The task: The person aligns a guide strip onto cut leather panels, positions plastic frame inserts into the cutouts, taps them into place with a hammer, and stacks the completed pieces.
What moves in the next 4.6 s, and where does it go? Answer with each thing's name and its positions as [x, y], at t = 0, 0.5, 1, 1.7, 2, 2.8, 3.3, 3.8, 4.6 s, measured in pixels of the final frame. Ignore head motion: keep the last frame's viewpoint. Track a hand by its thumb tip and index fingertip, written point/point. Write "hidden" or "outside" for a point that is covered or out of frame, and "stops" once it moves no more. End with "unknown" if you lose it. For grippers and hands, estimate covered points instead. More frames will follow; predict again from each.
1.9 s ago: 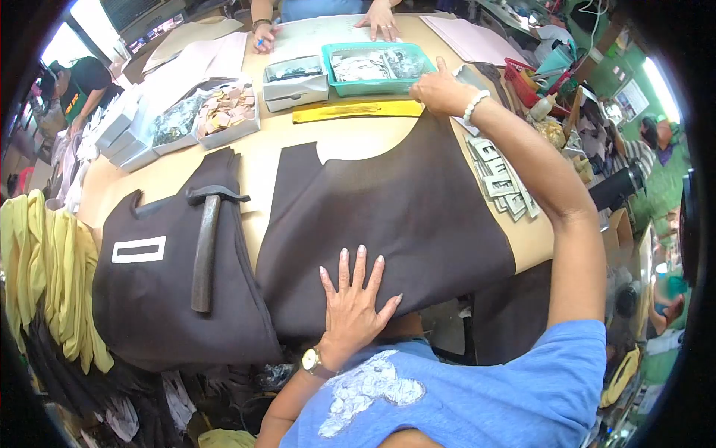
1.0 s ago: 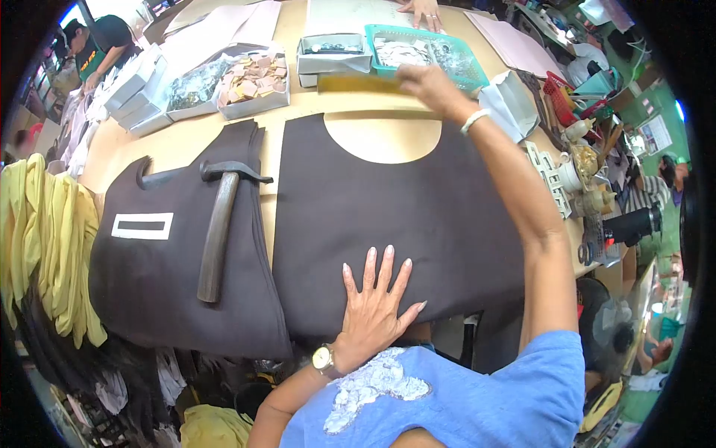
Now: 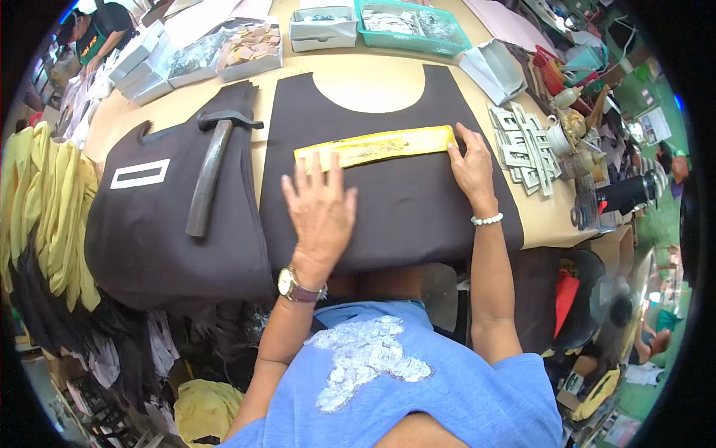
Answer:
yellow guide strip: [375, 146] [385, 131] [380, 129] stops
left hand: [353, 192]/[333, 153] [321, 147]/[305, 120] [318, 157]/[301, 127] [317, 159]/[301, 128] [318, 158]/[303, 127] [319, 159]/[310, 134] [319, 158]/[311, 137] [318, 158]/[311, 139] [330, 159]/[327, 135]
right hand: [452, 142]/[459, 125] [467, 143]/[472, 129] [466, 146]/[471, 128] [467, 147]/[471, 128] [466, 147]/[471, 127] [455, 148]/[453, 138] [453, 148]/[452, 138] [453, 148]/[452, 138] [448, 144]/[451, 138]

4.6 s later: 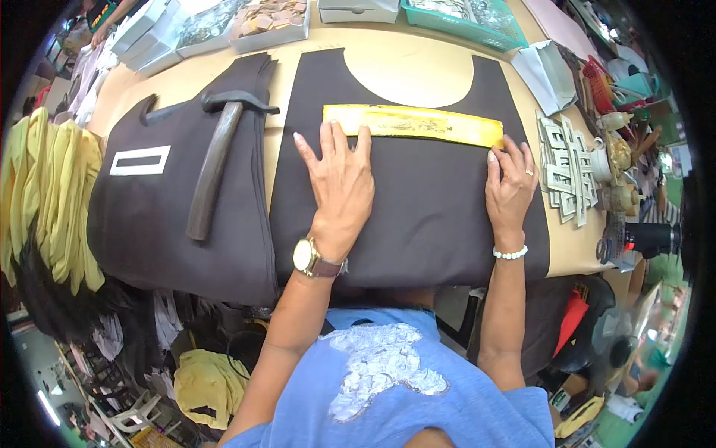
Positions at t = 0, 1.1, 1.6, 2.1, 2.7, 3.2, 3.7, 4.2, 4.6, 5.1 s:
white rectangular plastic frame: hidden [576, 183] [601, 179] [425, 156] [420, 156] stops
left hand: [356, 158]/[356, 129] [353, 124]/[379, 116] [351, 126]/[372, 115] [353, 126]/[375, 116] [357, 142]/[374, 113] [359, 145]/[374, 113] [360, 144]/[374, 113] [359, 143]/[375, 115] [361, 137]/[375, 118] [351, 169]/[369, 153]
right hand: [493, 156]/[496, 148] [579, 226]/[586, 218] [600, 214]/[600, 208] [477, 159]/[492, 137] [471, 159]/[486, 137] [474, 158]/[494, 139] [474, 158]/[494, 141] [475, 159]/[494, 141] [473, 165]/[470, 158] [387, 165]/[379, 137]

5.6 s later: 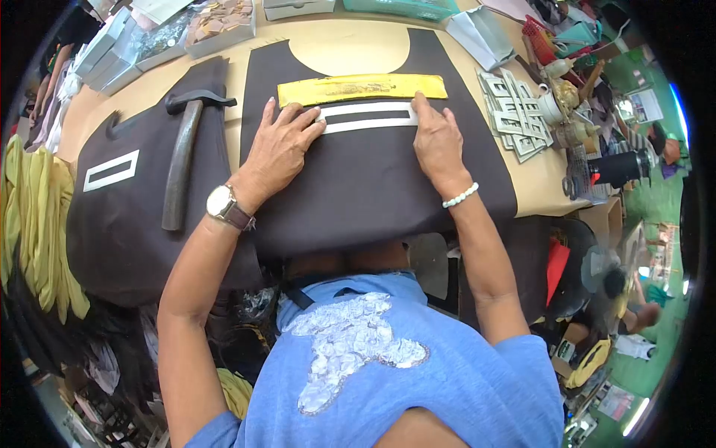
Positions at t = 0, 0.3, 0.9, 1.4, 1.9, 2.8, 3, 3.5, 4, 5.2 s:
yellow guide strip: [362, 87] [362, 87] [362, 87] [362, 87] [362, 86] [348, 39] stops
dark brown leather panel: [369, 162] [369, 162] [369, 162] [369, 162] [369, 162] [369, 155] [377, 154] [154, 336] [94, 300] [161, 211]
white rectangular plastic frame: [366, 115] [366, 115] [366, 115] [366, 115] [366, 115] [367, 117] [374, 115] [75, 391] hidden [114, 167]
left hand: [300, 139]/[321, 121] [296, 140]/[321, 123] [298, 139]/[321, 126] [303, 147]/[308, 133] [292, 134]/[297, 136] [279, 135]/[281, 110] [276, 123]/[287, 92] unknown
right hand: [422, 116]/[415, 93] [424, 117]/[414, 101] [367, 142]/[363, 126] [426, 135]/[425, 131] [419, 107]/[412, 101] [462, 101]/[472, 94] [484, 97]/[486, 86] unknown

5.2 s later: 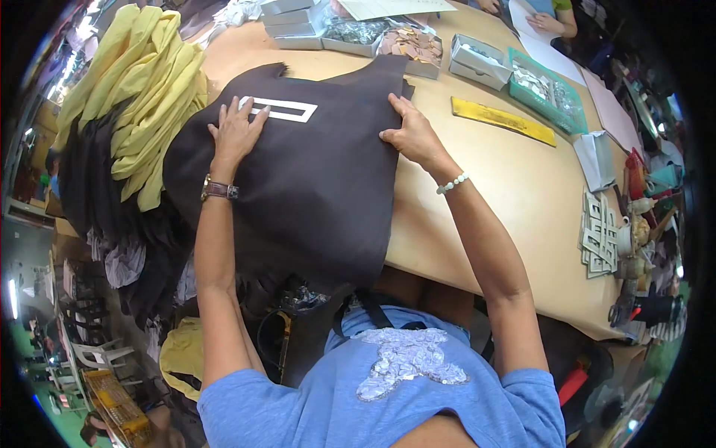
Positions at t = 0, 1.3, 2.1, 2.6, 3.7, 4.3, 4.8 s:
hammer: hidden [399, 105] [340, 144] [354, 146] stops
dark brown leather panel: hidden hidden hidden [551, 357] [560, 364] [627, 266] [520, 222]
left hand: [267, 112]/[249, 98] [320, 123]/[303, 103] [310, 115]/[303, 101] [302, 114]/[302, 101] [320, 102]/[308, 72] [522, 227]/[510, 182] [459, 212]/[456, 150]
right hand: [382, 134]/[392, 95] [383, 135]/[373, 124] [339, 149]/[335, 138] [449, 269]/[457, 242] [596, 360]/[582, 357] [621, 132]/[613, 106] [517, 232]/[542, 213]

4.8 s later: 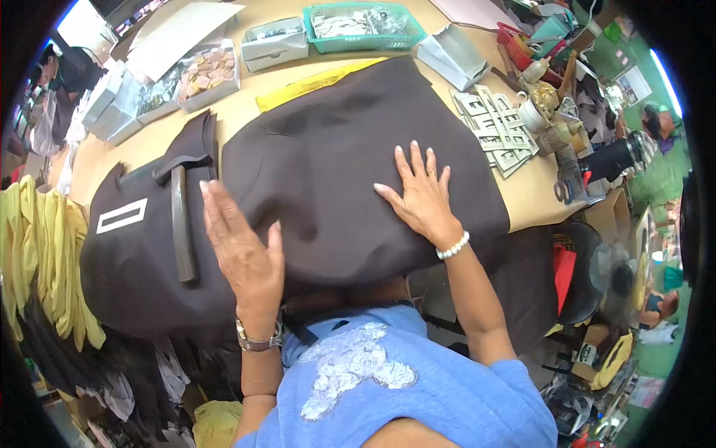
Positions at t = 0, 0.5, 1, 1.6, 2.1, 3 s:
yellow guide strip: [318, 81] [318, 81] [318, 81] [318, 81] [318, 81] [337, 181]
dark brown leather panel: [358, 185] [358, 197] [355, 205] [335, 202] stops
left hand: [277, 222]/[220, 179] [365, 249]/[340, 211] [371, 234]/[350, 192] [367, 232]/[343, 192] [366, 234]/[342, 194] [350, 232]/[341, 207]
right hand: [379, 187]/[402, 149] [419, 199]/[439, 171] [381, 106]/[392, 82] [306, 87]/[306, 56] [352, 80]/[354, 58] [390, 147]/[385, 133]

